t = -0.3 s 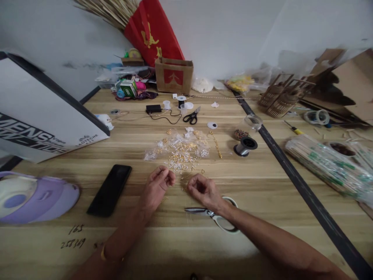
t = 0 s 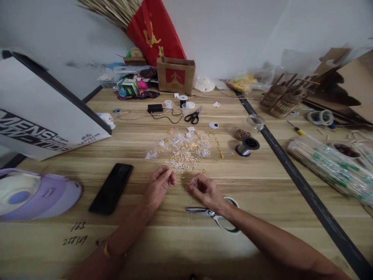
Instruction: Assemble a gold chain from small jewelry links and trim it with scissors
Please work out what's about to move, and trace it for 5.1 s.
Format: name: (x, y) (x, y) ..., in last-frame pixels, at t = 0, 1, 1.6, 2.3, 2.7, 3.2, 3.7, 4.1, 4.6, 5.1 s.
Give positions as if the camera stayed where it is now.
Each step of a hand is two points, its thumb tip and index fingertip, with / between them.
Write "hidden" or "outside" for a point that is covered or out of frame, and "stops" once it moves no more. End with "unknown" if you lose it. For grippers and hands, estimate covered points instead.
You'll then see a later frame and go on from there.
clear thread with small gold beads and links: (184, 184) (182, 186) (180, 187) (182, 188) (182, 189) (182, 188) (182, 188) (182, 189) (181, 189) (184, 194)
left hand: (172, 171)/(171, 173) (162, 166)/(160, 166) (161, 166)/(159, 166) (163, 170)/(160, 173) (163, 170)/(162, 172) (163, 170)/(160, 172) (162, 169)/(160, 171) (162, 169)/(160, 171) (167, 177)/(165, 180) (171, 200)/(170, 200)
right hand: (189, 187)/(191, 188) (190, 185)/(191, 186) (192, 184)/(185, 182) (205, 179)/(202, 180) (198, 185)/(198, 187) (198, 185)/(198, 186) (201, 185)/(200, 186) (204, 188)/(198, 189) (199, 193)/(203, 198) (200, 198)/(203, 204)

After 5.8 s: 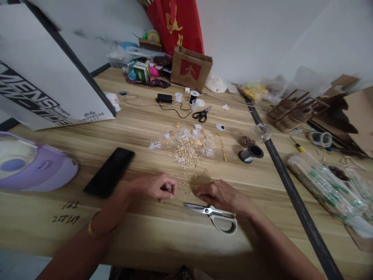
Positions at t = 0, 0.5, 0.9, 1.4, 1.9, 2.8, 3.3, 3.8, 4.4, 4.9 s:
left hand: (171, 198)/(172, 199) (174, 195)/(173, 196) (178, 194)/(177, 195) stops
right hand: (201, 196)/(204, 202) (205, 191)/(208, 196) (209, 187)/(213, 190) (214, 182)/(216, 185) (213, 183)/(209, 184) (202, 187)/(201, 190) (202, 188)/(197, 189) (202, 191)/(199, 192) (203, 191)/(199, 194) (200, 191)/(199, 194)

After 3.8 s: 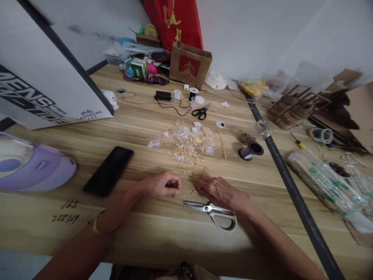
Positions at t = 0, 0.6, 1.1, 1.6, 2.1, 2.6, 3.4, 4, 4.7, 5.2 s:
clear thread with small gold beads and links: (189, 187) (189, 186) (187, 187) (184, 189) (179, 188) (176, 186) stops
left hand: (178, 193)/(177, 194) (177, 193)/(177, 194) (177, 193)/(176, 193) (171, 190)/(172, 191) (169, 189)/(170, 191) (167, 186)/(169, 188) (162, 183)/(164, 186) stops
right hand: (201, 189)/(199, 190) (203, 189)/(199, 192) (199, 189)/(199, 192) (194, 194)/(199, 200) (189, 196)/(188, 199) (191, 191)/(178, 185) (192, 188)/(186, 182) (191, 189)/(193, 190) stops

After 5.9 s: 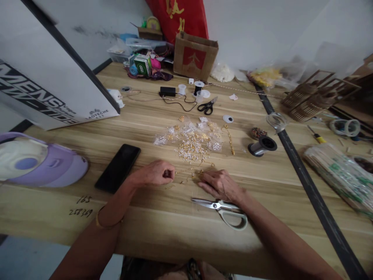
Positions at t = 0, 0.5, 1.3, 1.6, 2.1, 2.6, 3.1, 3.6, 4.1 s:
left hand: (168, 180)/(171, 182) (171, 180)/(172, 182) (173, 181)/(175, 184) (172, 180)/(175, 183) (180, 180)/(181, 183) (182, 180)/(182, 183) (181, 180)/(182, 182) (178, 181)/(180, 184) (177, 181)/(180, 185)
right hand: (200, 185)/(205, 185) (206, 177)/(210, 181) (219, 168)/(216, 170) (203, 176)/(201, 177) (182, 186)/(186, 185) (185, 185)/(184, 186) stops

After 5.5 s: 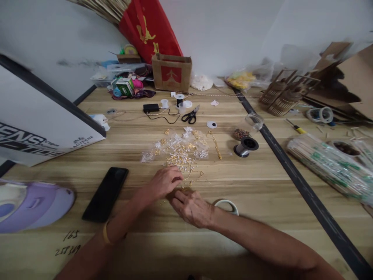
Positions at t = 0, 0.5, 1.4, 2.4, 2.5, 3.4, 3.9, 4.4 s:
left hand: (180, 179)/(182, 182) (189, 183)/(188, 186) (181, 174)/(179, 176) (187, 186)/(186, 189) (188, 185)/(186, 189) (182, 179)/(180, 183) (180, 176)/(177, 180) (178, 175)/(177, 181)

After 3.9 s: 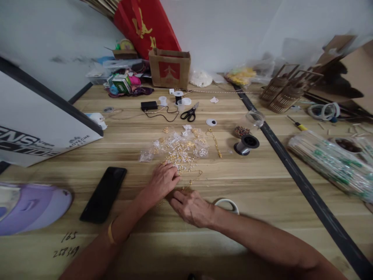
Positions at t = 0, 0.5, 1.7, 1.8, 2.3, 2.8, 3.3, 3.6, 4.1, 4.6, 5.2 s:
clear thread with small gold beads and links: (186, 185) (187, 185) (186, 184) (186, 184) (186, 184) (189, 184) (187, 184) (188, 184) (171, 188) (177, 186) (178, 187)
left hand: (179, 175)/(176, 180) (177, 174)/(176, 180) (179, 173)/(180, 175) (180, 174)/(181, 177) (182, 170)/(182, 173) (185, 177)/(194, 178) (184, 171)/(186, 173) (188, 171)/(187, 174) (182, 168)/(182, 172) (174, 175)/(175, 177) (173, 179)/(175, 179)
right hand: (175, 206)/(174, 207) (176, 206)/(173, 207) (176, 206)/(174, 207) (176, 206)/(174, 207) (176, 206)/(175, 207) (176, 206)/(173, 207) (176, 206)/(175, 207) (176, 206)/(174, 207) (177, 195)/(175, 198) (180, 188)/(179, 189) (179, 184)/(181, 186)

